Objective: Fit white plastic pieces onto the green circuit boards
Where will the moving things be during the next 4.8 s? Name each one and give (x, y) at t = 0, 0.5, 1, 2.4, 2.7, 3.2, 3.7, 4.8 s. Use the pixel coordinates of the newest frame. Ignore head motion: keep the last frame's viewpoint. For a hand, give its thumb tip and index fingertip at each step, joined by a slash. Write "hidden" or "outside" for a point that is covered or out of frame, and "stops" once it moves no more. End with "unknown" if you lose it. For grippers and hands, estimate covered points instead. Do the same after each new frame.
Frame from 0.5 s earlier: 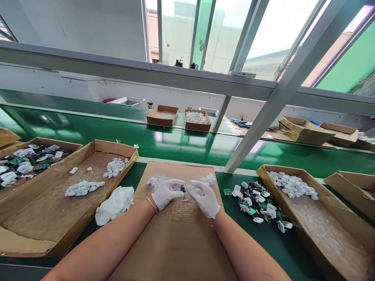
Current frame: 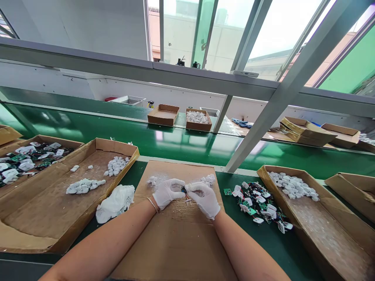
green circuit board with wired white plug: (184, 191) (184, 192) (186, 201) (183, 202) (182, 204) (184, 204) (183, 203) (182, 207)
left hand: (186, 196)/(185, 185) (186, 198)/(185, 187) (189, 207)/(190, 195) (192, 215)/(196, 198) (193, 215)/(191, 204) (192, 209)/(193, 203) (194, 209)/(188, 203) (193, 208)/(191, 209)
right hand: (188, 194)/(189, 191) (189, 191)/(191, 189) (189, 204)/(187, 196) (186, 209)/(183, 200) (189, 211)/(181, 200) (185, 208)/(182, 205) (185, 212)/(183, 201) (185, 213)/(189, 211)

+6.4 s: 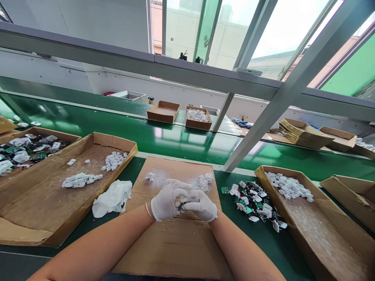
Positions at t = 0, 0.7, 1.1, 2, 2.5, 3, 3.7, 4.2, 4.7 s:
green circuit board with wired white plug: (181, 205) (181, 202) (178, 199) (185, 205) (184, 194) (182, 198) (186, 199) stops
right hand: (185, 209)/(179, 205) (182, 204)/(182, 203) (184, 202)/(182, 199) (183, 205)/(181, 203) (184, 196)/(182, 195) (182, 201)/(178, 194) (185, 202)/(185, 203) (185, 203)/(185, 204) (187, 199)/(184, 203)

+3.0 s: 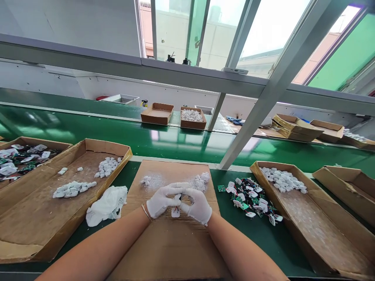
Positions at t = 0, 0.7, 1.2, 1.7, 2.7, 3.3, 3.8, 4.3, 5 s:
left hand: (184, 202)/(189, 191) (180, 201)/(185, 196) (183, 203)/(185, 198) (181, 199)/(183, 196) (180, 199)/(184, 191) (183, 207)/(187, 197) (183, 215)/(183, 191) (187, 217)/(187, 194) (186, 207)/(190, 192)
right hand: (178, 203)/(174, 197) (181, 203)/(181, 205) (181, 205)/(181, 205) (182, 201)/(180, 205) (179, 197)/(178, 198) (180, 202)/(175, 200) (178, 206)/(177, 206) (178, 200)/(176, 204) (179, 203)/(177, 199)

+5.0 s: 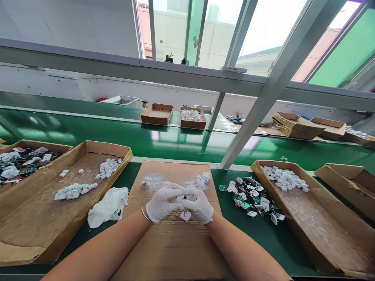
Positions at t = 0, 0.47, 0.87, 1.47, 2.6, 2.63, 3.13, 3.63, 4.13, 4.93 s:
green circuit board with wired white plug: (184, 200) (182, 199) (177, 202) (181, 200) (181, 206) (180, 206) (186, 202) (187, 210) (186, 209) (183, 207)
left hand: (187, 207)/(191, 192) (183, 203)/(192, 190) (175, 206)/(187, 181) (185, 211)/(189, 185) unknown
right hand: (180, 203)/(178, 200) (181, 201)/(178, 194) (174, 208)/(173, 201) (180, 202)/(179, 202) (181, 205)/(175, 207) (181, 206)/(175, 207) (187, 194)/(185, 180) (179, 199)/(184, 206) (181, 198)/(182, 198) (180, 207)/(176, 197)

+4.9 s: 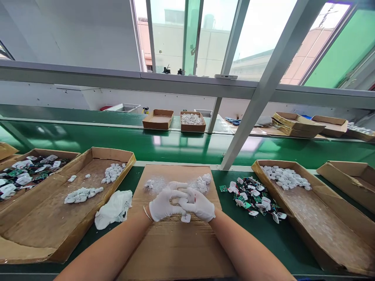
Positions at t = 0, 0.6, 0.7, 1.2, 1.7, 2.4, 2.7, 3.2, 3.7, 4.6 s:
left hand: (187, 214)/(187, 200) (185, 209)/(184, 198) (186, 209)/(185, 197) (188, 213)/(187, 203) (188, 211)/(188, 202) (180, 205)/(184, 198) (184, 204)/(186, 199) (186, 209)/(187, 201) stops
right hand: (181, 206)/(177, 198) (183, 206)/(182, 206) (183, 205)/(181, 205) (183, 208)/(181, 205) (180, 205)/(181, 205) (181, 200)/(179, 202) (182, 200)/(180, 203) (181, 200)/(181, 203) (181, 202)/(182, 208) (180, 206)/(180, 198)

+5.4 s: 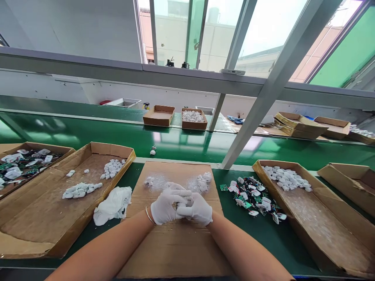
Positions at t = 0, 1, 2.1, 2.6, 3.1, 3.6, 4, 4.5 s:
green circuit board with wired white plug: (183, 205) (180, 173) (31, 212) stops
bunch of green circuit boards with plugs: hidden hidden hidden hidden hidden (252, 190) (259, 184) (166, 205)
left hand: (191, 213)/(187, 209) (178, 172)/(177, 171) unknown
right hand: (178, 211)/(182, 210) (180, 199)/(188, 174) (188, 186)/(193, 172) (236, 202)/(252, 175) (244, 207)/(253, 184) (251, 196)/(253, 188) (258, 186)/(260, 179) (178, 200)/(176, 192)

